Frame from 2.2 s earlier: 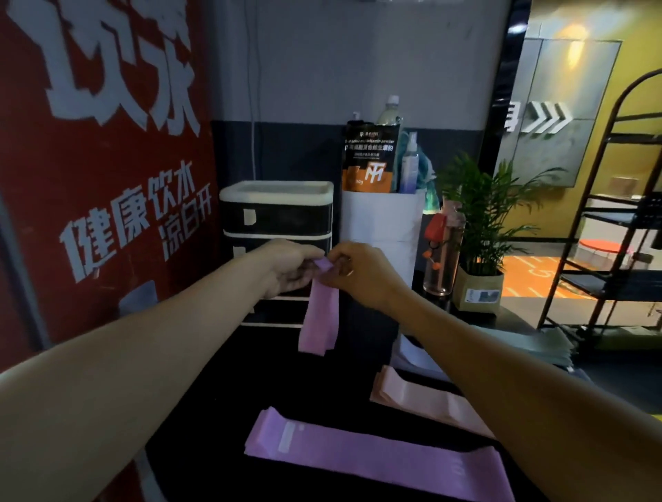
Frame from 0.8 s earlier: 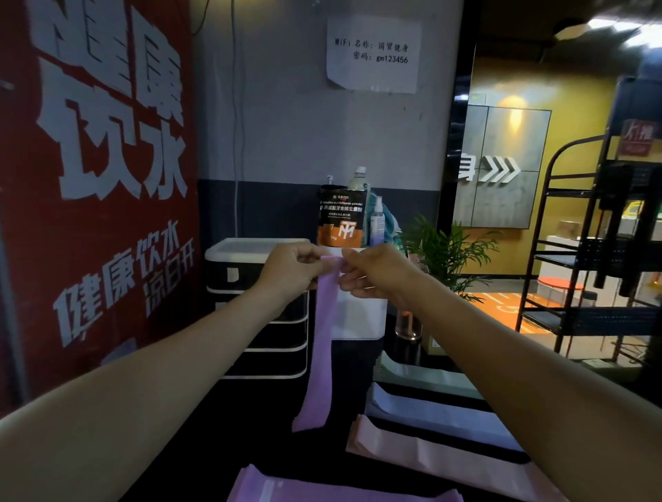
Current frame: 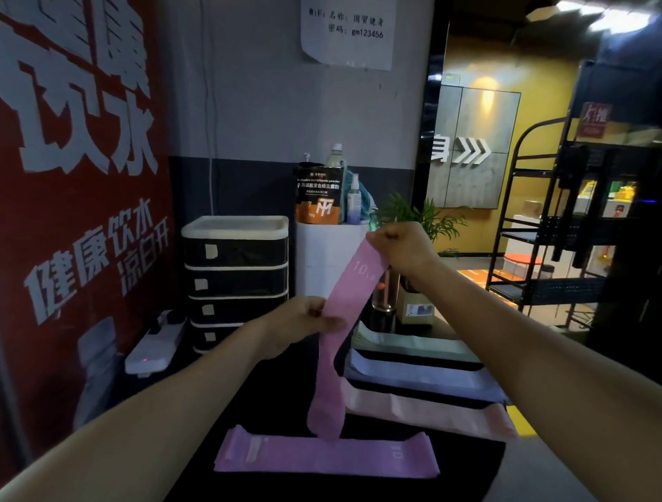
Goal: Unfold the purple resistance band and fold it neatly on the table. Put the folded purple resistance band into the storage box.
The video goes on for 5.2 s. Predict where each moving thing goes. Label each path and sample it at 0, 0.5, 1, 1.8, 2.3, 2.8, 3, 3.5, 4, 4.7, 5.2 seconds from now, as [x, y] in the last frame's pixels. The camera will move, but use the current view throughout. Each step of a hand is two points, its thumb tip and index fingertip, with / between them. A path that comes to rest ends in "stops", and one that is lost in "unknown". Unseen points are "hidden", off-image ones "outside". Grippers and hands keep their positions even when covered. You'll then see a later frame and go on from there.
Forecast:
purple resistance band: [336, 326] [338, 360] [325, 433] [324, 465] [318, 468] [357, 472] [357, 472] [303, 406] stops
left hand: [344, 324]/[348, 319] [267, 382]/[263, 384] [234, 405]/[230, 390] [236, 445]/[234, 432] [236, 447]/[241, 427] [236, 439]/[245, 422] [236, 436]/[244, 419] [232, 400]/[232, 385] [206, 306]/[204, 304] [198, 231]/[197, 238] [186, 244]/[174, 248]
right hand: [367, 232]/[369, 251] [417, 309]/[416, 322] [425, 407]/[431, 428] [428, 440]/[429, 448] [373, 432]/[372, 412] [284, 471]/[290, 431] [285, 471]/[290, 433] [285, 421]/[293, 401] [279, 311]/[287, 312] [280, 239]/[279, 252] [279, 249]/[282, 259]

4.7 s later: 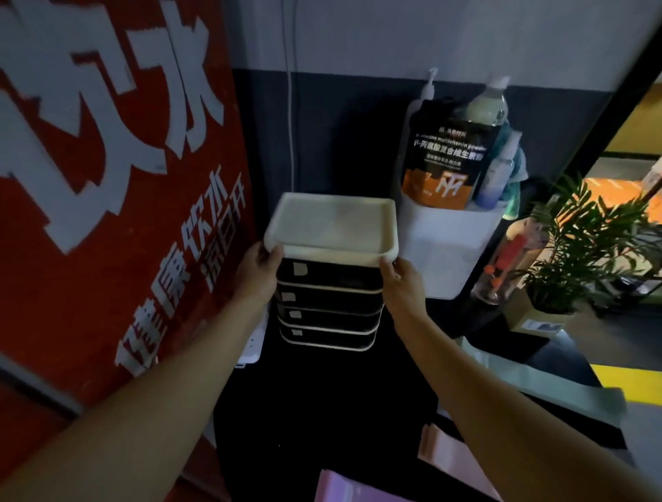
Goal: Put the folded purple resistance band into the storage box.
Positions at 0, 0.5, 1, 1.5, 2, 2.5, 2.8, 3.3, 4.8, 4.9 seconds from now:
purple resistance band: [367, 494] [367, 494] [367, 494] [367, 494] [367, 494] outside outside hidden hidden hidden
stack of purple resistance bands: [367, 494] [367, 494] [367, 494] [367, 494] [367, 494] outside outside outside outside outside
dark translucent plastic drawer: [329, 274] [326, 295] [318, 326] stops
left hand: [280, 240]/[277, 238] [267, 264]/[253, 257] [258, 301]/[243, 281] [266, 340]/[254, 325] [327, 496]/[304, 467] [323, 499]/[311, 483] outside/[357, 486] outside outside/[422, 497] [429, 501]/[427, 482]
right hand: [385, 255]/[380, 267] [382, 275]/[386, 289] [378, 311]/[385, 305] [392, 345]/[400, 334] outside/[399, 495] outside outside/[405, 501] outside outside outside

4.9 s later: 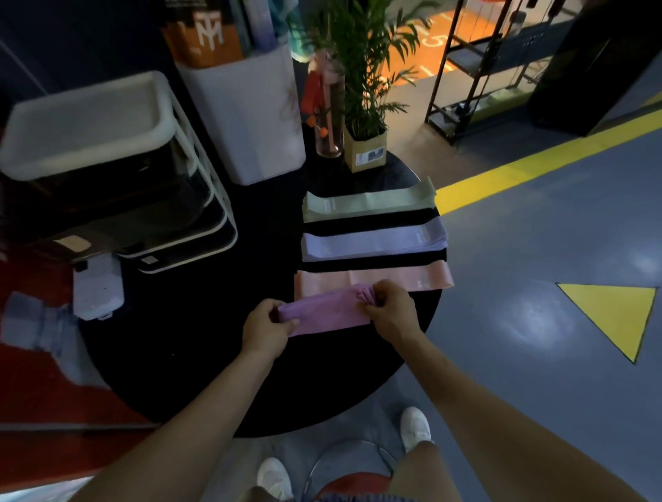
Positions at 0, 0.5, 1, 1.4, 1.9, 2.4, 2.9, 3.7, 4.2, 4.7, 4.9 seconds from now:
stack of purple resistance bands: [327, 311] [184, 174] [26, 164] [48, 193] [48, 189] [71, 175] hidden hidden hidden hidden hidden
dark translucent plastic drawer: [114, 228] [114, 228] [114, 228] [114, 228] [114, 228] [126, 212] [119, 170] [109, 174] stops
dark translucent plastic drawer: [173, 225] [173, 225] [173, 225] [173, 225] [173, 225] [173, 225] [173, 225] [173, 225] [165, 213] [158, 247] [152, 251]
left hand: [294, 319]/[289, 308] [156, 197]/[142, 174] [32, 188]/[17, 176] [57, 212]/[40, 188] [112, 231]/[125, 200] [105, 209]/[125, 181] [88, 176]/[74, 136] [82, 220]/[63, 188] [105, 215]/[58, 203] [80, 249]/[48, 240] [79, 256]/[50, 248]
right hand: [359, 304]/[369, 300] [257, 176]/[265, 171] [126, 159]/[134, 163] [131, 174]/[139, 174] [126, 166]/[136, 164] [173, 183]/[172, 155] [161, 167]/[166, 129] [174, 189]/[180, 167] [162, 201]/[176, 164] [169, 225]/[194, 201] [168, 234]/[195, 211]

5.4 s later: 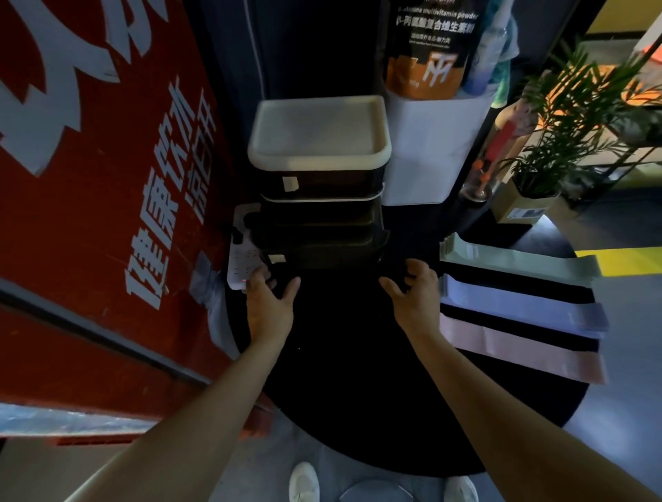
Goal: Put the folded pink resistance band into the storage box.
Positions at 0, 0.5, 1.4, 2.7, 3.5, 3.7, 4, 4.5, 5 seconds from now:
stack of pink resistance bands: [522, 351] [522, 351] [547, 349] [508, 338] [510, 345] [514, 347] [517, 351] [534, 283] [377, 212]
left hand: [295, 277]/[271, 265] [407, 321]/[393, 310] [437, 326]/[428, 319] [443, 331]/[429, 315] [447, 343]/[439, 325] [448, 349]/[443, 329] [448, 350]/[450, 332] [447, 280]/[451, 261] [322, 220]/[314, 199]
right hand: [383, 276]/[405, 258] [475, 334]/[480, 325] [497, 352]/[497, 338] [517, 344]/[513, 343] [504, 355]/[505, 349] [509, 359]/[515, 353] [509, 358]/[516, 349] [517, 293]/[523, 281] [396, 225]/[408, 209]

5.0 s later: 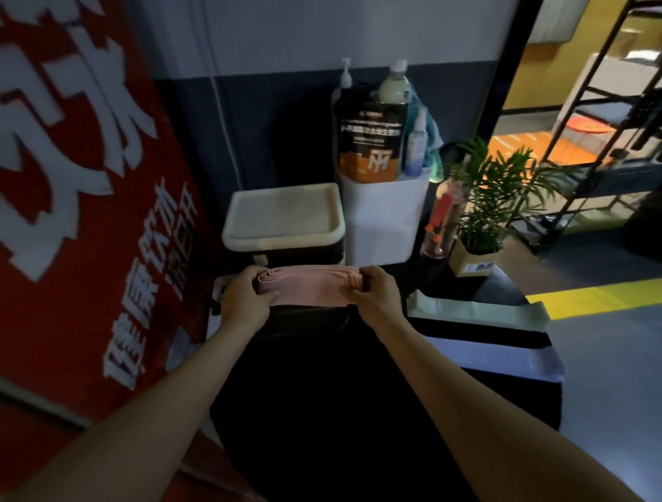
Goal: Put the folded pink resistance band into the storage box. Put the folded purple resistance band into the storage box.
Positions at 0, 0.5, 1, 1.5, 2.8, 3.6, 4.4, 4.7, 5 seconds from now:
stack of pink resistance bands: [309, 286] [280, 303] [274, 304] [283, 304] hidden hidden hidden hidden hidden
dark translucent plastic drawer: [300, 321] [300, 321] [300, 321] [304, 326] [287, 285] [284, 281] stops
dark translucent plastic drawer: hidden hidden hidden hidden [290, 299] [289, 301] [287, 339] stops
left hand: [277, 290]/[270, 272] [246, 307]/[249, 299] [297, 329]/[302, 301] [295, 317]/[310, 297] [258, 287]/[229, 263] [259, 302]/[247, 291] [248, 339]/[229, 325] [265, 359]/[243, 349] [318, 364]/[301, 353]
right hand: [342, 289]/[352, 274] [308, 297]/[315, 295] [303, 290]/[310, 292] [331, 313]/[334, 286] [326, 280]/[334, 254] [315, 301]/[323, 278] [323, 332]/[338, 315] [351, 345]/[363, 331] [397, 351]/[402, 343]

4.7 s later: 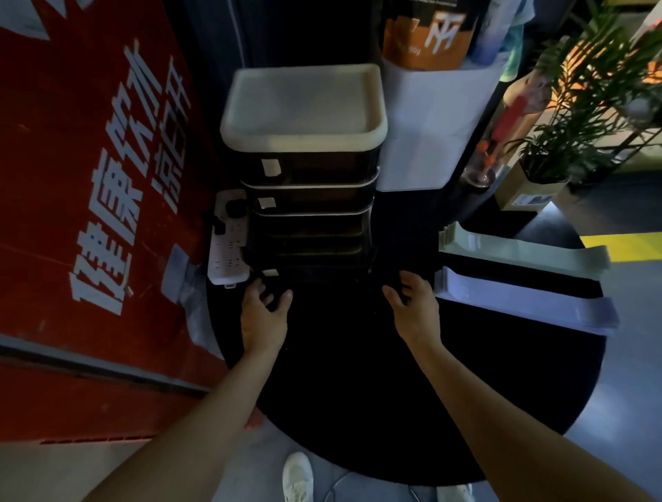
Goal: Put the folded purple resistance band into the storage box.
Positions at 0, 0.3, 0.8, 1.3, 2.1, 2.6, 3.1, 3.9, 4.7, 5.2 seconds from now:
left hand: [287, 290]/[262, 276] [348, 301]/[327, 286] [444, 281]/[420, 281] [445, 287]/[440, 290] [471, 277]/[459, 266] [485, 284]/[479, 275] [481, 301]/[469, 290] [479, 305]/[462, 292] [488, 310]/[465, 296] [494, 306]/[473, 286]
right hand: [388, 284]/[402, 269] [440, 295]/[445, 286] [500, 302]/[499, 295] [508, 305]/[502, 298] [484, 259]/[473, 269] [520, 281]/[526, 278] [544, 307]/[558, 302] [533, 316]/[537, 319] [536, 317]/[541, 312] [542, 314]/[546, 310]

